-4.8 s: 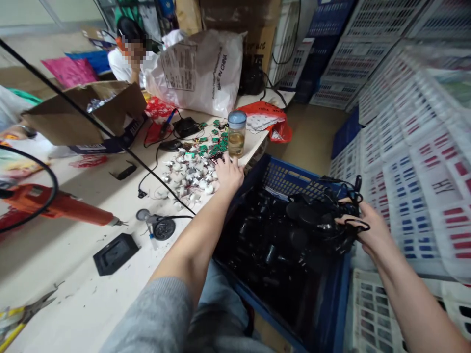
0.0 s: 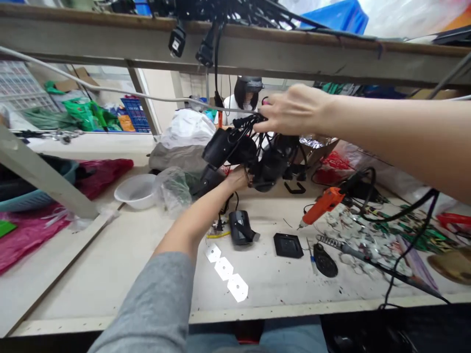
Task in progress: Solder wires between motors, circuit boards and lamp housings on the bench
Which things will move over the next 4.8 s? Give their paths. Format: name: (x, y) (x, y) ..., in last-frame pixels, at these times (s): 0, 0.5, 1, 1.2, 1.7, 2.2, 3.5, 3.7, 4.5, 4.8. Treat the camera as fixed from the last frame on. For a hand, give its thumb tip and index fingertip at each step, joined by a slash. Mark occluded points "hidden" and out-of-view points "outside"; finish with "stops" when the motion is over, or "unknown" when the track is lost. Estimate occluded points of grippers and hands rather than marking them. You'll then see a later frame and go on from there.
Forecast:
bunch of black lamps with cords: (250, 155) (257, 137) (248, 166) (241, 185) (235, 207) (250, 194) stops
black lamp housing with bracket: (241, 227) (244, 211) (268, 207) (277, 206) (299, 202) stops
black lamp with motor, circuit board and cord: hidden hidden hidden hidden hidden (195, 217) (212, 194) (218, 186) (259, 255) (253, 259)
right hand: (272, 103)/(284, 124) (255, 98)/(277, 103) (247, 129)/(256, 134) (246, 160)/(242, 164) (224, 214)/(214, 211) (256, 260)/(268, 233) (242, 220)/(238, 201) (243, 210)/(241, 201) (248, 347)/(224, 331) (277, 291)/(269, 275)

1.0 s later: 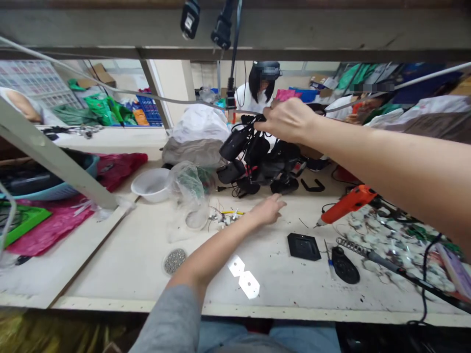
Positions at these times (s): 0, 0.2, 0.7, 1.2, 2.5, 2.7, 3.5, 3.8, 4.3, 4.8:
bunch of black lamps with cords: (261, 160) (254, 180) (247, 203) (264, 190) stops
black lamp housing with bracket: (283, 205) (293, 204) (318, 201) stops
black lamp with motor, circuit board and cord: hidden hidden hidden (207, 213) (224, 190) (231, 182) (271, 254) (265, 257) (263, 258) (270, 263)
left hand: (277, 214)/(286, 207) (267, 234)/(271, 229) (237, 252)/(229, 237) (242, 251)/(237, 224) (220, 207)/(220, 182) (231, 197)/(229, 172) (259, 264)/(280, 250) (263, 265)/(282, 282) (262, 256)/(243, 228) (249, 238)/(255, 237)
right hand: (263, 120)/(272, 124) (262, 155)/(256, 158) (236, 211)/(226, 207) (269, 259)/(283, 233) (254, 216)/(250, 197) (255, 206)/(253, 197) (261, 348)/(236, 330) (292, 294)/(283, 277) (279, 279)/(277, 266) (273, 286)/(275, 264)

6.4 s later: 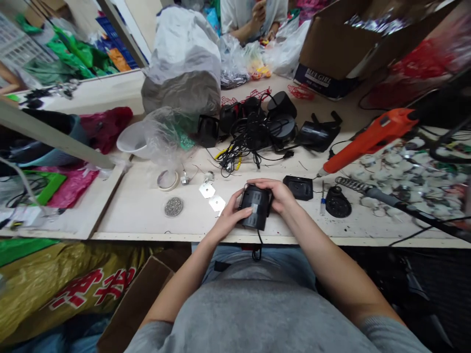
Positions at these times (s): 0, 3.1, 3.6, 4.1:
orange electric screwdriver: (369, 140) (297, 216) (299, 185) (278, 179)
left hand: (252, 207)/(245, 188) (262, 218)/(258, 201) (269, 223)/(256, 195) (267, 220)/(257, 198)
right hand: (256, 186)/(250, 181) (268, 217)/(261, 211) (327, 182)/(268, 174) (261, 182)/(251, 181)

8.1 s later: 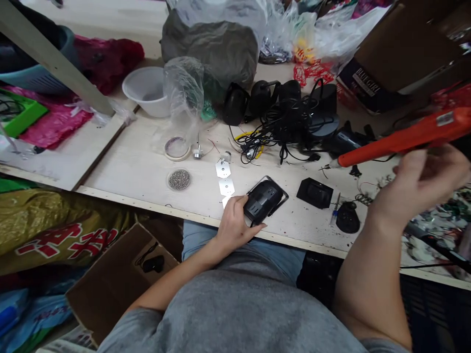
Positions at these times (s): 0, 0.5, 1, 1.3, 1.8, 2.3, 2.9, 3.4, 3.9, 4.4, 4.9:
black lamp with motor, circuit board and cord: (263, 201) (261, 199) (260, 198) (258, 198) (258, 199) (259, 201) (254, 202) (253, 200) (255, 201) stops
left hand: (263, 223)/(249, 197) (255, 218)/(249, 193) (251, 216)/(245, 187) (251, 216)/(242, 185) (262, 217)/(243, 185) (264, 217)/(247, 186) (230, 240)/(229, 234) (247, 246)/(248, 239) (198, 245)/(204, 242) (225, 188)/(228, 192) (264, 230)/(250, 191)
right hand: (347, 168)/(333, 150) (246, 221)/(265, 180) (251, 212)/(259, 179) (251, 212)/(259, 180) (277, 179)/(291, 159) (268, 201)/(268, 202) (266, 201)/(265, 204) (265, 201)/(264, 204) (265, 200)/(264, 204) (263, 200)/(263, 204) (263, 203)/(269, 206)

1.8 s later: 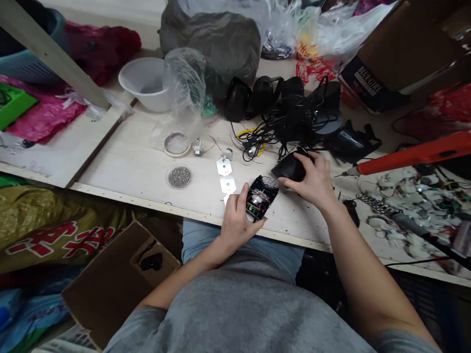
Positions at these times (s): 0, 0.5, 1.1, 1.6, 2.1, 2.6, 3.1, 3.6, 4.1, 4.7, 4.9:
left hand: (264, 215)/(246, 183) (266, 216)/(249, 183) (231, 239)/(230, 233) (248, 244)/(249, 237) (200, 244)/(206, 241) (227, 186)/(229, 190) (267, 228)/(252, 189) (266, 217)/(255, 189) (254, 212)/(256, 195) (262, 209)/(253, 188) (262, 209)/(251, 191)
right hand: (280, 177)/(293, 157) (271, 199)/(271, 200) (269, 200)/(268, 202) (268, 199)/(267, 202) (267, 198)/(267, 202) (266, 198)/(266, 202) (266, 201)/(271, 204) (266, 201)/(267, 201) (256, 216)/(243, 204) (269, 193)/(268, 193) (265, 193)/(265, 192)

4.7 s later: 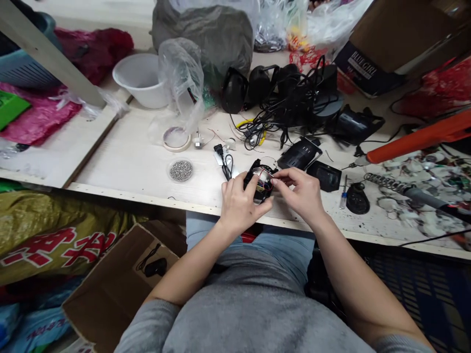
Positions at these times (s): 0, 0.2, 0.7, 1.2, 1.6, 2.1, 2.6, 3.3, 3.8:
left hand: (268, 196)/(257, 175) (269, 196)/(256, 178) (267, 195)/(255, 185) (267, 197)/(255, 186) (267, 196)/(256, 185) (269, 194)/(255, 183) (272, 186)/(251, 151) (277, 196)/(263, 161) (277, 195)/(265, 166)
right hand: (275, 178)/(274, 179) (271, 179)/(271, 178) (273, 178)/(271, 180) (275, 176)/(275, 183) (274, 175)/(275, 183) (275, 176)/(277, 184) (285, 170)/(273, 171) (282, 175)/(278, 178) (282, 174)/(279, 177)

